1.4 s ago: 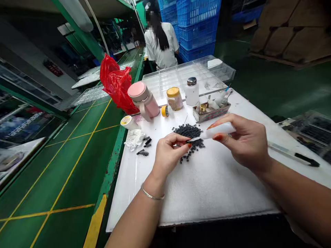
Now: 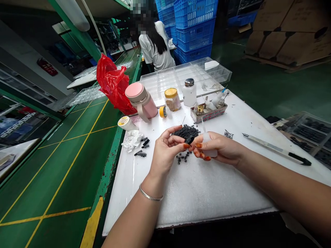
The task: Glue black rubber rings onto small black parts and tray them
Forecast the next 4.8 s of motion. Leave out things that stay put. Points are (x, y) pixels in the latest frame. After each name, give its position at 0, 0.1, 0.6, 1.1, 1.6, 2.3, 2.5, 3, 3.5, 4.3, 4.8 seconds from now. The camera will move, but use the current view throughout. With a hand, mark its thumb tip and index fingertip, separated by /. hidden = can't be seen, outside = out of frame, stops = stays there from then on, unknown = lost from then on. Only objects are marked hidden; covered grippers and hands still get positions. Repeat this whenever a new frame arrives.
white squeeze glue bottle: (208, 144) (208, 144) (206, 142) (208, 150) (209, 141) (212, 138) (211, 138) (214, 135) (218, 135) stops
small flat black plastic part: (189, 141) (191, 140) (191, 141) (194, 145) (195, 147) (192, 142) (191, 142) (195, 139) stops
crumpled white tissue: (132, 141) (132, 141) (132, 141) (132, 141) (132, 141) (177, 141) (180, 141) (173, 137) (142, 128) stops
left hand: (190, 145)/(182, 128) (190, 145)/(182, 128) (193, 147)/(185, 128) (194, 148)/(185, 128) (136, 130)/(130, 121) (168, 133)/(165, 132) (174, 136)/(173, 134) (164, 134)/(164, 129) (137, 129)/(131, 121) (193, 150)/(197, 150) (191, 147)/(193, 147)
right hand: (195, 147)/(192, 151) (193, 149)/(194, 152) (190, 150)/(197, 152) (193, 142)/(195, 148) (194, 143)/(195, 141) (193, 142)/(195, 142) (192, 142)/(195, 142) (196, 138)/(199, 138) (197, 138)/(200, 137) stops

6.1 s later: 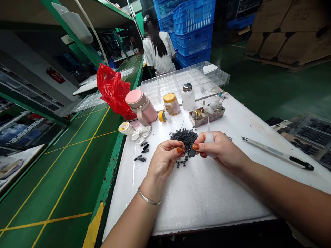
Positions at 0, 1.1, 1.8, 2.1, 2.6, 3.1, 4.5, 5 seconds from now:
small flat black plastic part: (191, 152) (191, 154) (193, 155) (192, 154) (191, 156) (191, 155) (192, 154) (193, 158)
tiny black rubber ring: (184, 149) (186, 151) (189, 153) (189, 153) (187, 155) (186, 153) (180, 155) (182, 153)
left hand: (185, 150)/(180, 145) (188, 154)/(183, 149) (189, 155)/(188, 152) (188, 155)/(187, 153) (189, 158)/(184, 154) (188, 158)/(181, 152) (183, 157)/(176, 153) (183, 154)/(179, 152)
right hand: (192, 147)/(197, 149) (190, 152)/(195, 154) (192, 153)/(194, 151) (191, 152)/(195, 145) (190, 153)/(197, 149) (192, 153)/(200, 149) (193, 151)/(199, 146) (193, 155)/(199, 149)

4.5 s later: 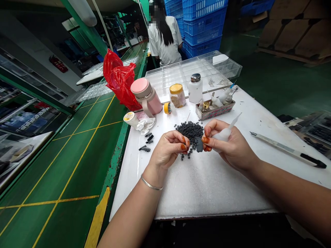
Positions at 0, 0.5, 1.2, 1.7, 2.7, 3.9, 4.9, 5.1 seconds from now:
white squeeze glue bottle: (223, 134) (223, 137) (223, 139) (221, 138) (216, 137) (217, 138) (215, 138) (214, 139)
tiny black rubber ring: (187, 145) (188, 144) (191, 146) (193, 146) (194, 147) (192, 146) hidden hidden
left hand: (189, 148)/(182, 143) (189, 145)/(185, 143) (191, 145)/(187, 146) (191, 146)/(188, 146) (194, 147)/(191, 148) (194, 145)/(187, 141) (197, 144)/(191, 131) (198, 145)/(192, 132)
right hand: (201, 141)/(207, 137) (201, 146)/(206, 140) (199, 149)/(206, 142) (200, 145)/(205, 142) (201, 145)/(205, 141) (199, 145)/(204, 141) (195, 141)/(199, 145) (194, 143)/(199, 146)

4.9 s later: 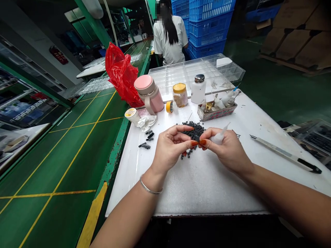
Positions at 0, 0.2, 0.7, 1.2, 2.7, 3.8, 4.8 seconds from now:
white squeeze glue bottle: (217, 138) (216, 139) (217, 135) (219, 141) (217, 144) (215, 142) (233, 118)
small flat black plastic part: (197, 141) (197, 140) (197, 135) (199, 138) (197, 137) (198, 136) (214, 117)
right hand: (197, 141)/(200, 144) (196, 142)/(201, 145) (198, 137)/(200, 141) (198, 140)/(202, 148) (199, 140)/(202, 146) (198, 141)/(202, 147) (212, 117)/(217, 119)

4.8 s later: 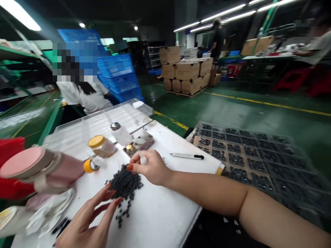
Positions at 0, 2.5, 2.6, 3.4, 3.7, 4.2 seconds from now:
white squeeze glue bottle: (143, 160) (189, 125) (170, 132) (126, 194) (126, 195) (127, 189)
small flat black plastic part: outside outside outside (89, 225) (98, 221) (101, 217)
right hand: (124, 171)/(132, 168) (176, 121)/(177, 121) (162, 130)/(163, 128) (116, 213)/(124, 207) (116, 212)/(119, 207) (116, 204)/(118, 199)

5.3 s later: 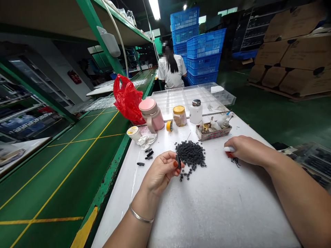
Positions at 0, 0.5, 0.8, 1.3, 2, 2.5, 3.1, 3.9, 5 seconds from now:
white squeeze glue bottle: (230, 148) (228, 140) (217, 148) (210, 162) (205, 166) (203, 159) (207, 168) (207, 171) (208, 172)
small flat black plastic part: (178, 162) (178, 162) (183, 165) (188, 169) (188, 168) (185, 163) (188, 169) stops
thin black pin: hidden hidden (198, 160) (192, 165) (189, 167) hidden hidden hidden hidden
left hand: (181, 161)/(176, 160) (181, 162)/(178, 159) (186, 167)/(183, 163) (190, 170)/(189, 166) (190, 169)/(184, 167) (190, 166)/(187, 164) (194, 173)/(188, 169) (192, 174)/(188, 170) (190, 175)/(188, 169)
right hand: (235, 156)/(232, 158) (220, 145)/(220, 146) (200, 154)/(203, 155) (196, 162)/(197, 166) (193, 164)/(194, 171) (189, 161)/(192, 168) (192, 170)/(192, 171) (195, 175)/(194, 178) (194, 174)/(194, 175)

